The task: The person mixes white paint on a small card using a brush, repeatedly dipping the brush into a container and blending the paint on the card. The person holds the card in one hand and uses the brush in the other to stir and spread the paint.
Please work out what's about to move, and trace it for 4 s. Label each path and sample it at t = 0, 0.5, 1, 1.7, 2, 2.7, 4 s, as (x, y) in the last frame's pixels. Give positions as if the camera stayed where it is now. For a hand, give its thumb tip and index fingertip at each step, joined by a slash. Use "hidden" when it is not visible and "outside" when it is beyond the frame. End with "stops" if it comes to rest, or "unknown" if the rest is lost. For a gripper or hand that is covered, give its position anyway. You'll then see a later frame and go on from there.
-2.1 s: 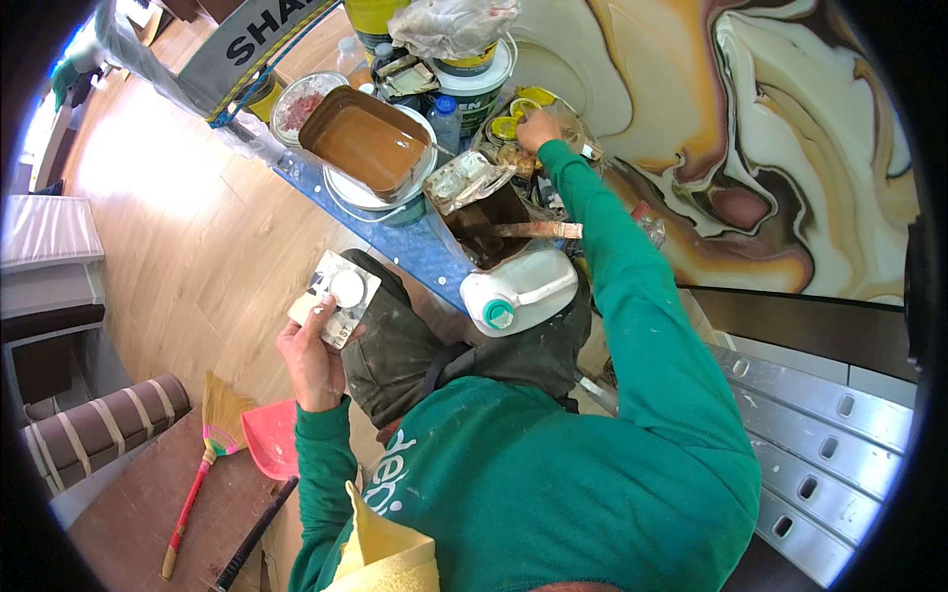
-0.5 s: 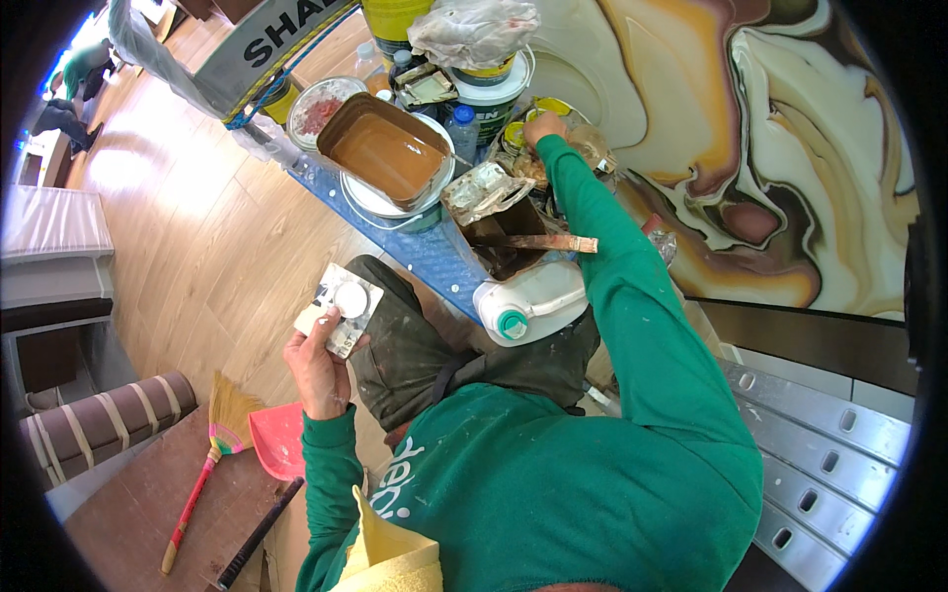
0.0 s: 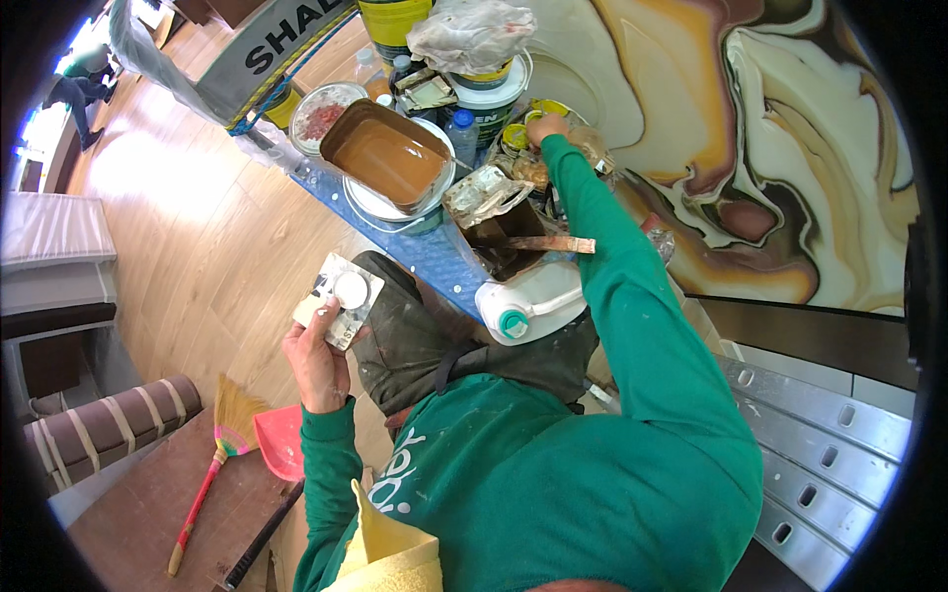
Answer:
small printed card with a cap of white paint: (341, 299) (324, 266) (323, 253) (318, 257) (322, 252) (325, 249) (330, 242)
small yellow plastic lid: (515, 136) (518, 130) (535, 121) hidden hidden hidden hidden
left hand: (326, 301)/(330, 292) (309, 266)/(315, 259) (305, 250)/(314, 246) (301, 255)/(309, 249) (304, 249)/(312, 243) (309, 246)/(317, 242) (312, 240)/(320, 234)
right hand: (525, 125)/(533, 134) (530, 124)/(535, 135) (538, 114)/(544, 122) (548, 111)/(560, 117) (541, 113)/(554, 120) (537, 117)/(547, 117) (538, 121)/(548, 116)

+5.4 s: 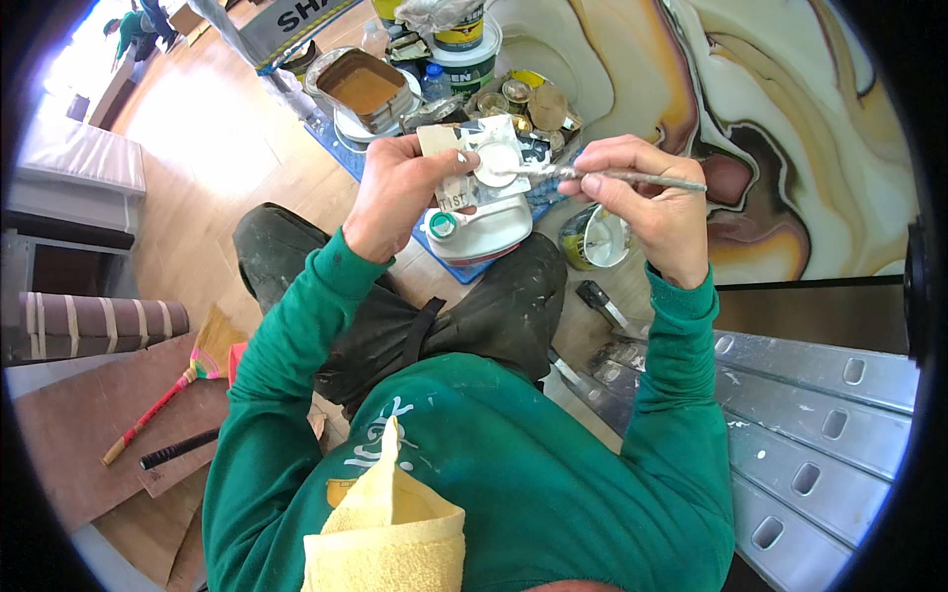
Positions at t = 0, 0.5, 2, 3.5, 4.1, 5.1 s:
small printed card with a cap of white paint: (477, 163) (494, 150) (457, 113) (461, 117) (461, 117) (448, 104)
thin paint-stained brush: (610, 176) (606, 165) (543, 120) (542, 130) (544, 132) (560, 125)
left hand: (470, 155)/(469, 155) (488, 141)/(490, 146) (450, 105)/(455, 108) (452, 109)/(457, 111) (452, 111)/(456, 115) (439, 96)/(444, 99)
right hand: (597, 175)/(588, 159) (598, 162)/(589, 154) (524, 115)/(525, 109) (530, 121)/(528, 118) (521, 123)/(521, 119) (581, 132)/(574, 122)

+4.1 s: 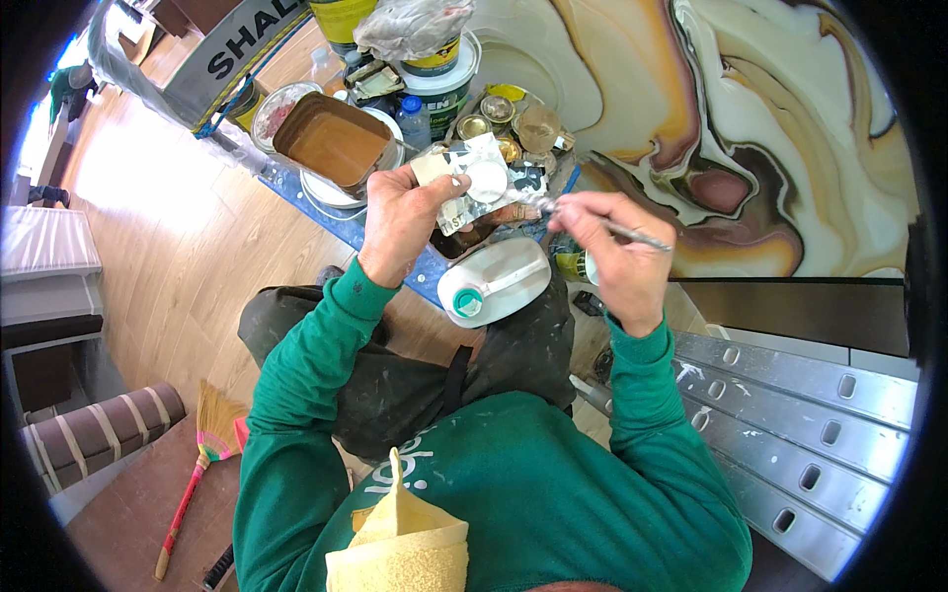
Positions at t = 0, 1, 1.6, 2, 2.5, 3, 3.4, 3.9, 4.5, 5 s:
thin paint-stained brush: (592, 218) (606, 205) (606, 214) (611, 210) (583, 207) (586, 193) (598, 198) (596, 203) (582, 214) (594, 217)
right hand: (567, 209)/(560, 198) (632, 217)/(621, 201) (629, 234)/(621, 215) (633, 226)/(626, 209) (569, 201)/(570, 194) (569, 186)/(560, 188) (586, 202)/(575, 192) (579, 207)/(571, 196) (584, 206)/(574, 201) (611, 221)/(596, 210)

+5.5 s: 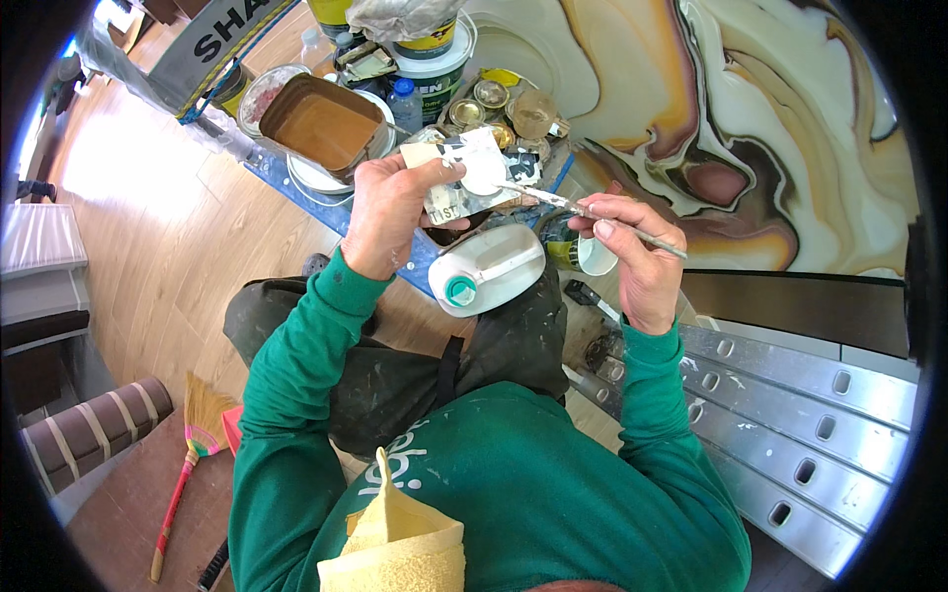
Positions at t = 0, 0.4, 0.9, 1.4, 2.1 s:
small printed card with a cap of white paint: (465, 175) (461, 175) (427, 167) (210, 226) (166, 144)
thin paint-stained brush: (592, 215) (593, 228) (692, 279) (657, 208) (416, 85)
left hand: (457, 164)/(457, 162) (455, 165)/(453, 161) (417, 161)/(416, 153) (189, 233)/(194, 214) (148, 146)/(166, 138)
right hand: (608, 226)/(598, 209) (606, 243)/(594, 224) (717, 296)/(699, 273) (701, 222)/(667, 200) (448, 74)/(423, 76)

